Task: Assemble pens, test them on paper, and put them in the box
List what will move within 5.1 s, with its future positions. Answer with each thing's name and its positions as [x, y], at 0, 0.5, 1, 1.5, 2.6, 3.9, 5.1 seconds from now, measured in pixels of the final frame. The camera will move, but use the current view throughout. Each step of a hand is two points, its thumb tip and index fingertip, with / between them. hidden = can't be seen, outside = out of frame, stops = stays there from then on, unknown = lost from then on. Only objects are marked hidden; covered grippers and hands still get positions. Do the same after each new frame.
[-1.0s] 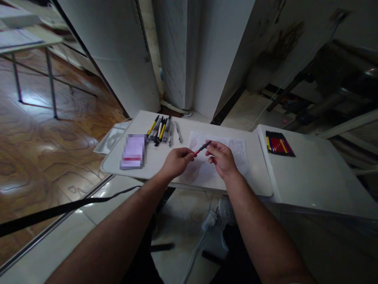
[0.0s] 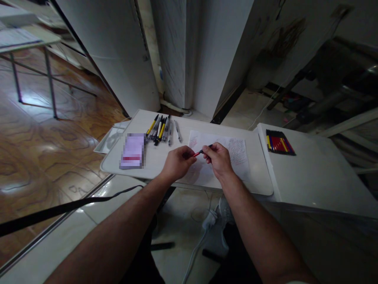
left hand: [195, 158]/[194, 157] [196, 158]/[198, 153] [198, 156]/[199, 151] [199, 158]/[199, 153] [198, 157]/[197, 160] [198, 161]/[195, 158] [198, 156]/[200, 161]

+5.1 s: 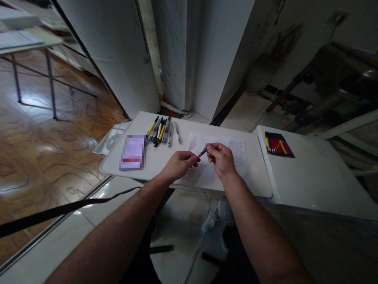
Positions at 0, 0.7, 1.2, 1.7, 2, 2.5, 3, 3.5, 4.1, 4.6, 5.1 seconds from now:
red pen with black grip: [198, 156] [197, 156] [200, 157] [200, 156] [200, 156] [201, 154] [201, 153] [201, 153] [211, 152] [218, 149] [209, 151]
left hand: [198, 158]/[199, 162] [198, 159]/[195, 160] [200, 159]/[200, 165] [200, 160]/[198, 164] [199, 159]/[199, 163] [199, 163]/[199, 160] [198, 162]/[199, 159] [199, 161]/[200, 159] [194, 158]/[196, 157] [193, 169]/[197, 165] unknown
right hand: [207, 147]/[206, 146] [206, 146]/[207, 148] [207, 146]/[205, 146] [207, 146]/[206, 147] [209, 145]/[208, 145] [210, 144]/[208, 144] [212, 142]/[210, 142] [211, 142]/[209, 142] [214, 142]/[217, 136] [208, 146]/[207, 141] [199, 152]/[197, 152]

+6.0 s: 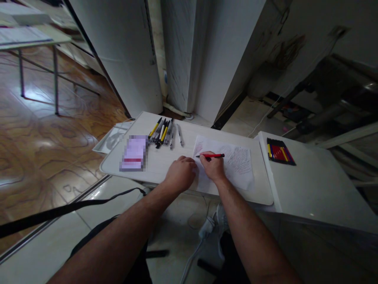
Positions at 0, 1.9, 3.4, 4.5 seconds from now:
right hand: [202, 155]/[199, 156] [203, 155]/[200, 155] [205, 153]/[203, 151] [215, 153]/[214, 149]

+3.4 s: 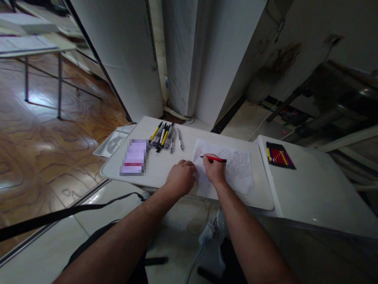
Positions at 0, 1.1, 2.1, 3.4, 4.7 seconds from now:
red pen with black grip: [214, 159] [215, 165] [219, 163] [231, 154] [286, 159]
left hand: [192, 177]/[197, 174] [202, 173]/[204, 174] [204, 173]/[206, 170] [221, 171]/[213, 169] [217, 169]/[214, 169]
right hand: [206, 156]/[204, 155] [215, 157]/[214, 153] [218, 155]/[218, 153] [216, 167]/[217, 163] [274, 165]/[273, 164]

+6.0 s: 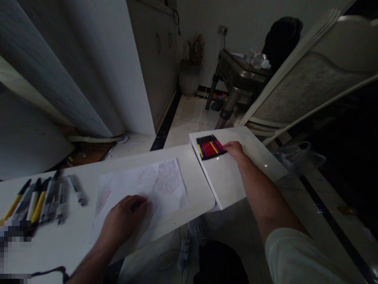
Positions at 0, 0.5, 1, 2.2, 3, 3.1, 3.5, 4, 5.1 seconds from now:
left hand: [147, 203]/[145, 203] [146, 203]/[146, 204] [146, 203]/[146, 203] [100, 221]/[104, 214] [42, 231]/[44, 219] [44, 230]/[46, 216] [52, 226]/[56, 211] [52, 226]/[61, 220] [50, 228]/[51, 221]
right hand: [223, 149]/[223, 147] [223, 149]/[223, 148] [223, 149]/[223, 147] [148, 207]/[150, 196] stops

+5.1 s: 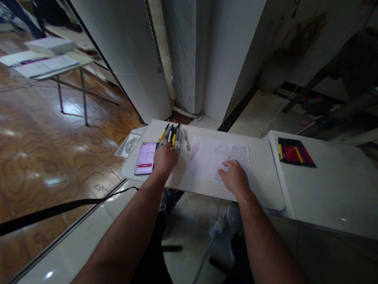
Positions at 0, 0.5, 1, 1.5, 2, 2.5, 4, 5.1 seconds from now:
yellow pen with black grip: [174, 139] [174, 139] [174, 139] [174, 139] [200, 146] [221, 163] [219, 167] [217, 168]
left hand: [173, 151]/[172, 148] [175, 151]/[173, 148] [174, 150]/[173, 150] [173, 150]/[172, 148] [196, 159]/[196, 157] [212, 173]/[214, 170] [213, 175]/[213, 176] [215, 177]/[212, 172]
right hand: [221, 169]/[222, 164] [221, 169]/[222, 164] [221, 169]/[222, 164] [222, 171]/[224, 164] [222, 164]/[223, 159] [228, 155]/[227, 155] [231, 155]/[231, 157] [227, 156]/[228, 157]

